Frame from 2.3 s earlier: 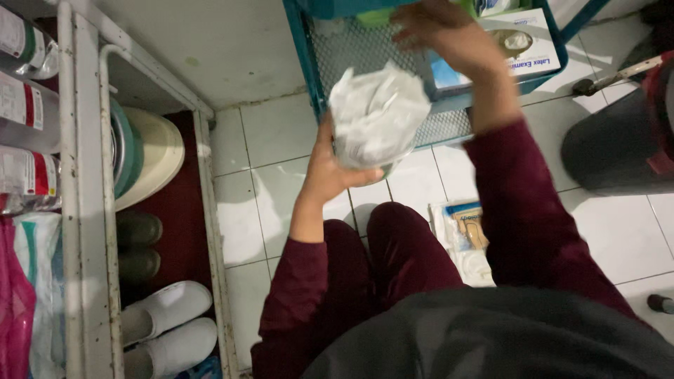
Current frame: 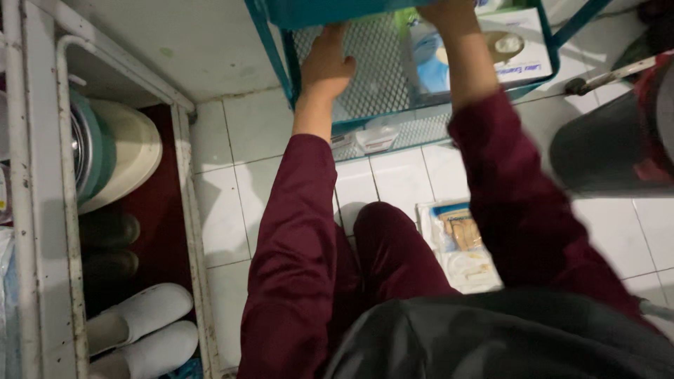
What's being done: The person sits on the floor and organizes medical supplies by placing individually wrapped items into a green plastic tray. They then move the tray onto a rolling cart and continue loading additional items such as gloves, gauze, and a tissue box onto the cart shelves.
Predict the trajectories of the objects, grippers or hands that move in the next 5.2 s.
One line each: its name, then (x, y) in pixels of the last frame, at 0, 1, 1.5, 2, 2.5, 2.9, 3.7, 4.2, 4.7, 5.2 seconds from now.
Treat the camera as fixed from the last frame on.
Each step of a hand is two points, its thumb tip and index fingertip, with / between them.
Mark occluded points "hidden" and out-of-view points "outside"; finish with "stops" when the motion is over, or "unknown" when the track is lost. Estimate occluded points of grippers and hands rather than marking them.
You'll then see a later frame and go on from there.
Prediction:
teal rolling cart: (395, 68) (388, 79) (381, 85) (366, 139) stops
clear IV bottle with red label: (377, 137) (377, 137) (377, 137) (377, 137) (377, 137) (369, 111) (372, 102) (378, 112) stops
left hand: (349, 56)/(345, 18) (263, 31)/(251, 19) (247, 8)/outside (285, 65)/(270, 52) (356, 91)/(346, 68) (352, 122)/(341, 85) (350, 132)/(343, 90) (368, 166)/(360, 138) (395, 221)/(400, 206) (379, 219)/(383, 207)

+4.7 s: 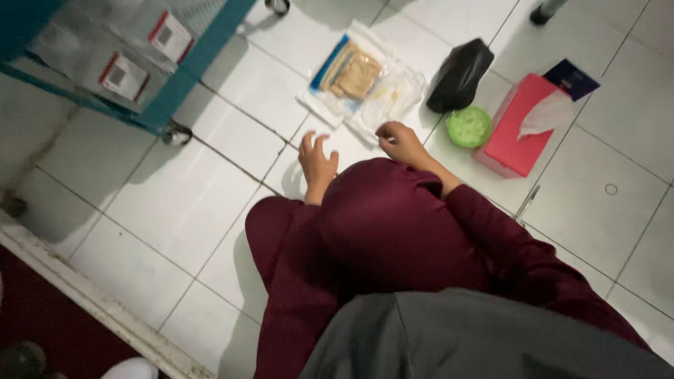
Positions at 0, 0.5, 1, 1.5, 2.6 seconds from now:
bunch of clear sterile packets: (390, 100) (390, 100) (390, 102) (408, 74) (306, 105)
left hand: (333, 153)/(326, 136) (320, 163)/(315, 150) (327, 174)/(321, 161) (329, 176)/(325, 165) (275, 56)/(254, 36)
right hand: (380, 140)/(378, 133) (410, 154)/(413, 156) (375, 108)/(408, 122) (407, 123)/(427, 106) (319, 110)/(311, 69)

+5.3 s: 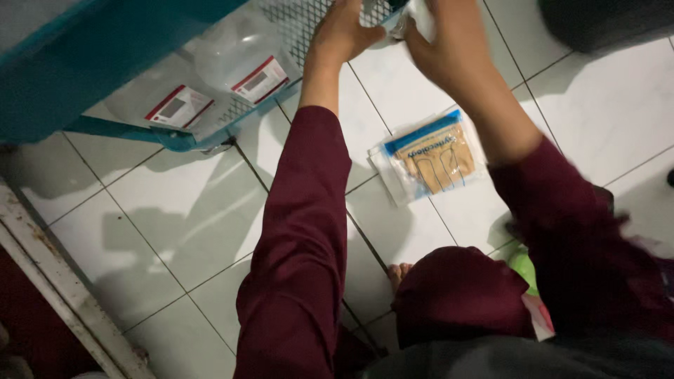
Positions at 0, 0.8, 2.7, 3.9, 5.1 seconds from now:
red tissue box: (607, 274) (607, 274) (607, 274) (607, 274) (564, 246)
bunch of clear sterile packets: (413, 19) hidden outside (383, 165) (465, 159)
blue-edged gynecology glove packet: (432, 158) (430, 145) (400, 177) (419, 200) (419, 200)
left hand: (382, 35)/outside (361, 21)/outside (364, 130)/(365, 112) (361, 144)/(355, 145) (370, 166)/(362, 148)

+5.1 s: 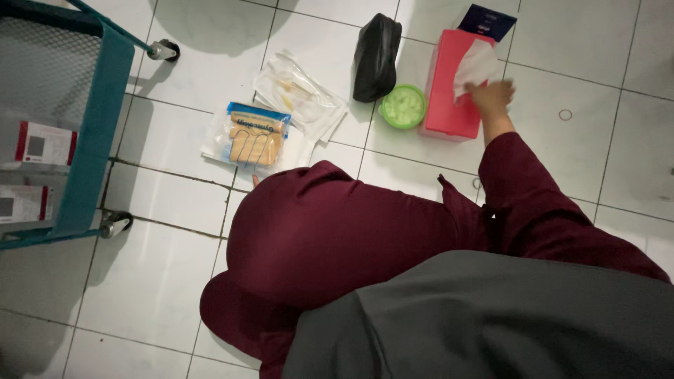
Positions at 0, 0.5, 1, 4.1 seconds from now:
red tissue box: (461, 84) (459, 77) outside outside
left hand: (302, 165)/(288, 158) (265, 160)/(259, 156) (214, 113)/(212, 99) outside
right hand: (465, 82)/(521, 75) (465, 89)/(465, 91) outside outside

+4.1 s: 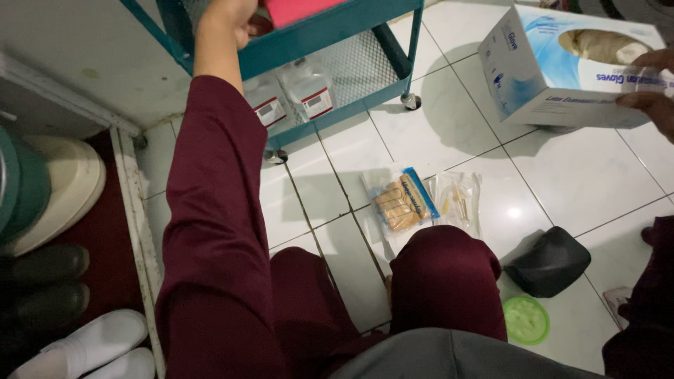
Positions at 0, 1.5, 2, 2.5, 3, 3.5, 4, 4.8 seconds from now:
latex examination glove box: (569, 68) (536, 113) (490, 108) (391, 147) (392, 138) (500, 202) (490, 255) (483, 266)
black pouch: (548, 263) (548, 263) (548, 263) (548, 263) (548, 263) (548, 263) (548, 263) (550, 248)
right hand: (614, 97)/(619, 74) (590, 152)/(600, 125) (548, 146)/(549, 119) (434, 152)/(428, 139) (422, 145)/(442, 126) (503, 214)/(521, 200) (477, 242)/(500, 228) (549, 235)/(566, 244)

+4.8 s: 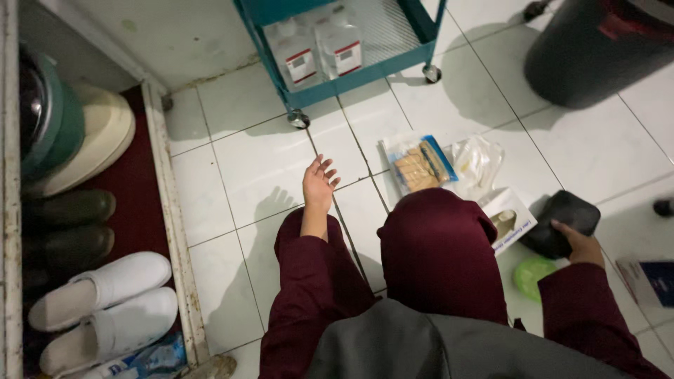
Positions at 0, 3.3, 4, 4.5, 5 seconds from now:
black pouch: (561, 223) hidden hidden hidden outside
small navy and white box: (650, 282) (650, 282) (640, 291) (574, 266) (572, 253)
right hand: (556, 227)/(572, 236) (585, 304)/(632, 313) (618, 304)/(665, 318) (558, 285)/(595, 288) (540, 271)/(597, 262)

